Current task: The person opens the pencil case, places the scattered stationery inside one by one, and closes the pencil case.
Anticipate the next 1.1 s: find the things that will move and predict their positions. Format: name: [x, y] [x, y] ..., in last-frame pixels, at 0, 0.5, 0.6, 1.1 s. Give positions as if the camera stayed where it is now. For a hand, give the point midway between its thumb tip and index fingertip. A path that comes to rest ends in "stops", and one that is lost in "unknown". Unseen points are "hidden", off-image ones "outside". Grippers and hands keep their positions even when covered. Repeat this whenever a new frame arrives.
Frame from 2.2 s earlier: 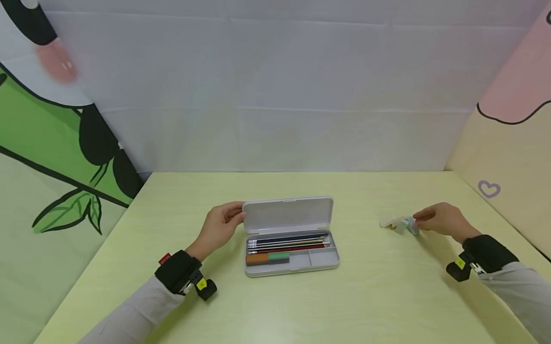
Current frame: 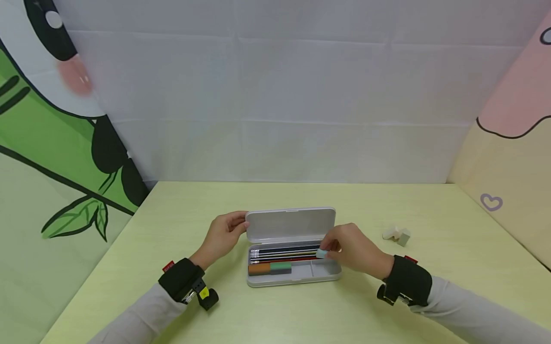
light blue eraser: [322, 253] [317, 263] [317, 263] hidden
right hand: [316, 253] [308, 261] [308, 261] unknown

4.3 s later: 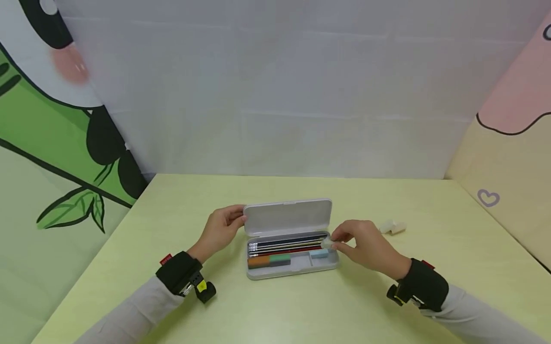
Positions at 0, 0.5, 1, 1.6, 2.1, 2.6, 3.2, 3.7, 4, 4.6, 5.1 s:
pale green eraser: [328, 245] [319, 258] stops
white eraser: [386, 226] [386, 226] [386, 226] [386, 226] [386, 226] [387, 227] [385, 228] [362, 232] [347, 241] [320, 260] [318, 261]
right hand: [324, 245] [314, 257] [313, 258] [320, 249] [367, 218] [381, 222] [376, 225] [355, 233] [342, 243] [317, 258] [314, 258]

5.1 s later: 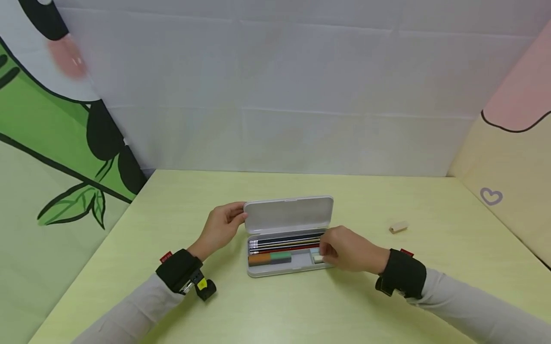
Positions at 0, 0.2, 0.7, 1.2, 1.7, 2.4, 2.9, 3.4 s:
right hand: [315, 257] [314, 258] [315, 259] [314, 259] [324, 248] [387, 222] [387, 229] unknown

